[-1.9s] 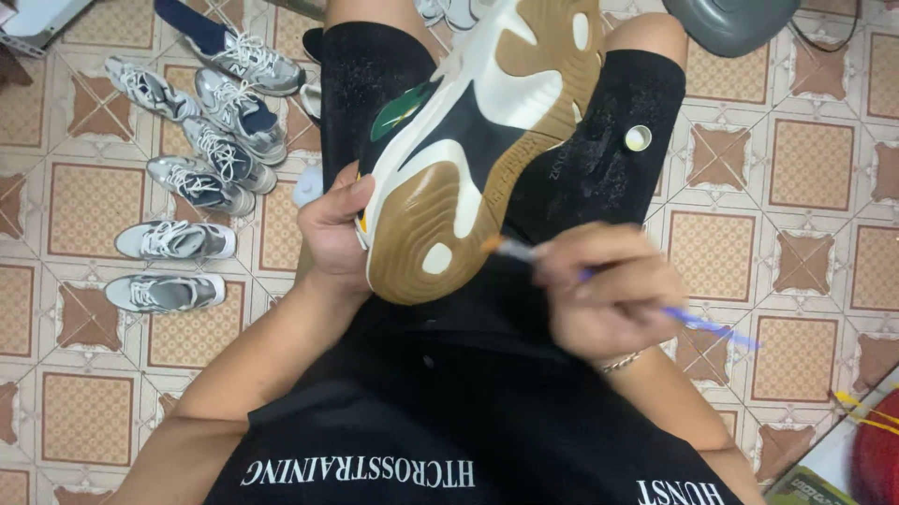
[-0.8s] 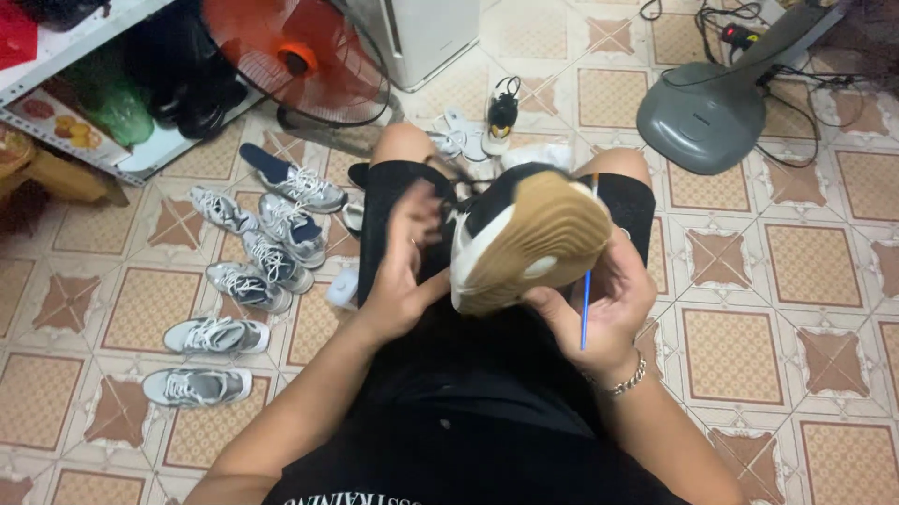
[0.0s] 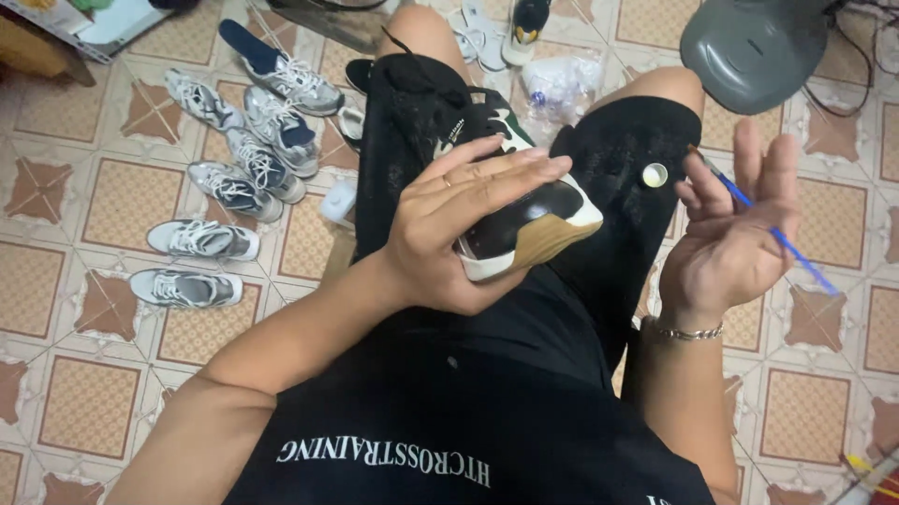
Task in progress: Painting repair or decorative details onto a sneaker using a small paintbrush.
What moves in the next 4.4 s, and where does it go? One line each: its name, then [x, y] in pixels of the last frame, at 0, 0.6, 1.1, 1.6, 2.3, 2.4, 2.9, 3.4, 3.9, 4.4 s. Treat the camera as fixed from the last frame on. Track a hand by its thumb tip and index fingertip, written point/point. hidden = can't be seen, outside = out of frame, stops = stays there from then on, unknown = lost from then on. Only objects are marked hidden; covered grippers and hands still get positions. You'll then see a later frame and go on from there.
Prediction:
white, black and green sneaker with gum sole: [508, 196] [521, 203] [517, 201] [522, 208] [523, 203] stops
small blue paintbrush: [763, 220] [735, 205] [724, 200] [709, 301] [703, 305] [694, 302] [714, 294] [675, 289] [697, 278] [671, 292]
left hand: [534, 250]/[550, 171] [532, 246]/[531, 160] [530, 239]/[526, 151] [542, 244]/[533, 142] [543, 244]/[538, 150] [544, 244]/[538, 152] [536, 239]/[531, 144] stops
right hand: [779, 203]/[777, 141] [708, 180]/[732, 188] [702, 181]/[716, 191] [652, 252]/[716, 277] [646, 256]/[712, 276] [630, 261]/[696, 277] [653, 245]/[711, 272] [623, 249]/[681, 273] [635, 234]/[689, 262] [591, 252]/[639, 272]

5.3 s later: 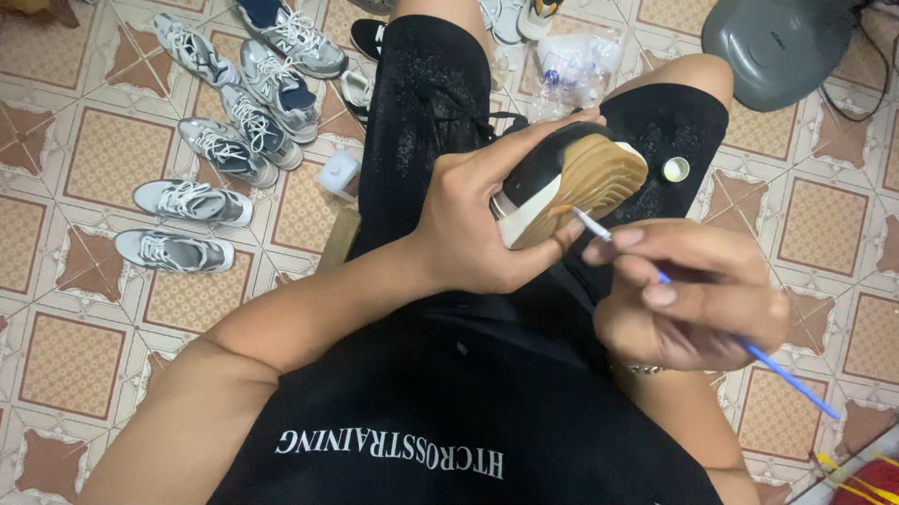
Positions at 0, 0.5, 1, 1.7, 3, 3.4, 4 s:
white, black and green sneaker with gum sole: [559, 177] [553, 187] [547, 183] [528, 161] [498, 142] [517, 148] [494, 125]
small blue paintbrush: [695, 306] [730, 315] [758, 327] [768, 350] [808, 256] [740, 145] [778, 151]
left hand: [577, 224]/[575, 119] [571, 229]/[574, 120] [564, 231]/[579, 131] [576, 227]/[579, 146] [478, 139]/[473, 72] [499, 140]/[509, 67] [425, 60]/[450, 32]
right hand: [612, 274]/[658, 288] [657, 255]/[726, 284] [704, 257]/[761, 290] [697, 268]/[769, 307] [779, 217]/[805, 250] [645, 90]/[697, 114] [738, 124]/[775, 150]

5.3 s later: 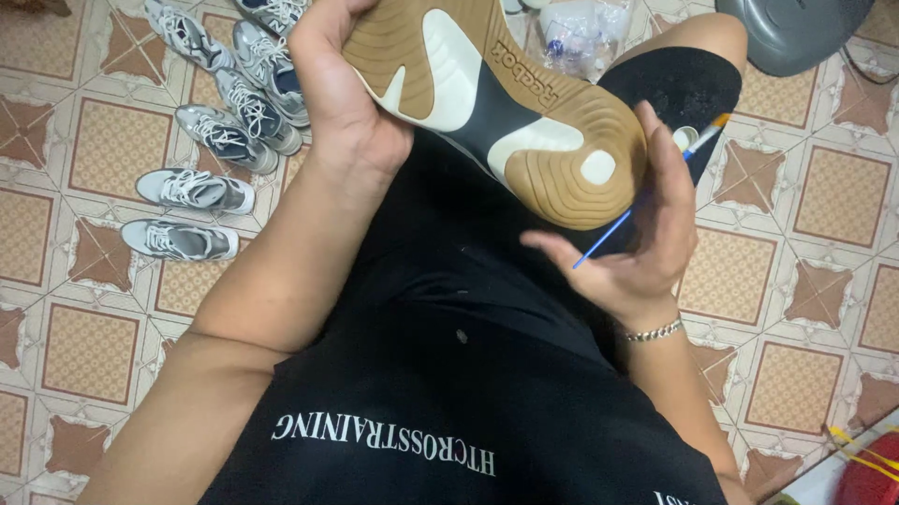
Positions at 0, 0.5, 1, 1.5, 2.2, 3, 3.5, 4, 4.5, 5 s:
white, black and green sneaker with gum sole: [485, 98] [507, 98] [492, 91] [455, 89] [453, 85] [446, 76] [438, 67] [447, 62] [521, 26] [521, 59]
small blue paintbrush: [650, 192] [676, 185] [691, 228] [736, 272] [708, 271] [705, 288] [711, 297] [720, 302] [805, 257] [806, 214]
left hand: outside outside [482, 130]/[450, 39] [471, 132]/[418, 28] [469, 136]/[421, 37] [454, 120]/[402, 25] [434, 102]/[384, 16] [445, 100]/[398, 7] outside outside
right hand: [526, 233]/[667, 130] [542, 238]/[716, 144] [563, 260]/[770, 174] [721, 248]/[755, 241] [663, 241]/[715, 268] [675, 247]/[721, 272] [686, 248]/[732, 279] [691, 250]/[736, 283] [801, 224]/[833, 256] [786, 177]/[807, 219]

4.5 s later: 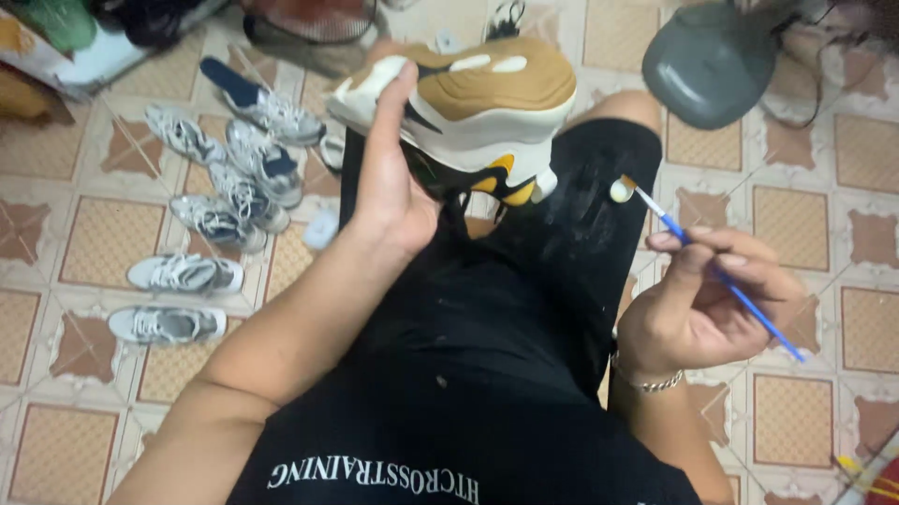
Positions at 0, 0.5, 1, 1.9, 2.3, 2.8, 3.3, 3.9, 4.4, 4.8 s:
white, black and green sneaker with gum sole: [461, 115] [465, 138] [463, 139] [461, 145] [435, 150] [419, 139] [406, 129] [402, 112] [405, 150] [412, 144]
small blue paintbrush: [711, 267] [683, 228] [703, 210] [704, 239] [593, 260] [618, 253] [629, 253] [756, 280] [707, 245] [717, 243]
left hand: [402, 76]/[445, 69] [411, 89]/[462, 91] [411, 100]/[437, 89] [421, 113]/[413, 90] [435, 126]/[367, 111] [444, 132]/[349, 103] [454, 138]/[344, 90] [429, 153]/[366, 54] [413, 197]/[394, 110] [397, 197]/[360, 191]
right hand: [700, 240]/[732, 264] [658, 202]/[688, 233] [675, 177]/[696, 222] [667, 200]/[694, 243] [568, 221]/[591, 257] [583, 214]/[600, 253] [591, 213]/[608, 247] [730, 261]/[771, 244] [672, 233]/[701, 215] [678, 230]/[705, 212]

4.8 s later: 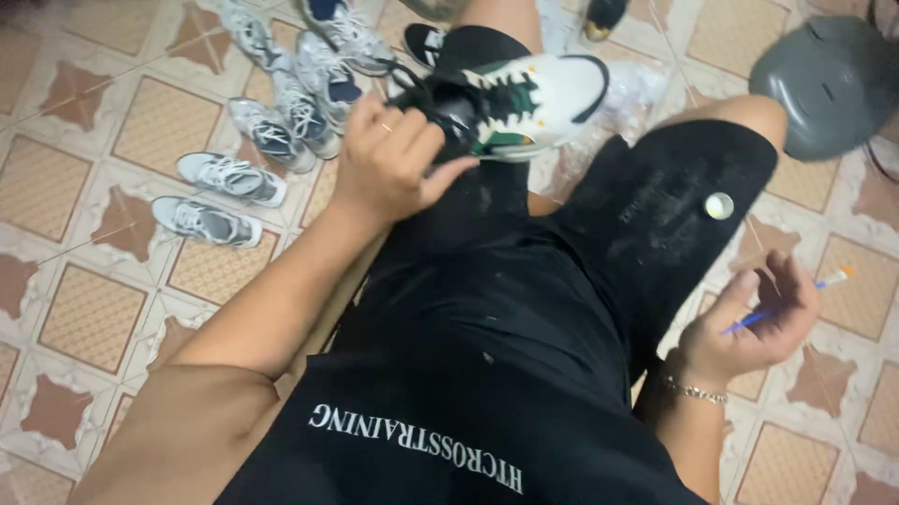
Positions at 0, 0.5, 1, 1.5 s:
small blue paintbrush: [789, 300] [774, 294] stops
left hand: [465, 160]/[429, 143] [445, 173]/[441, 135] [444, 150]/[416, 123] [433, 121]/[443, 117]
right hand: [748, 274]/[786, 264] [741, 271]/[770, 263] stops

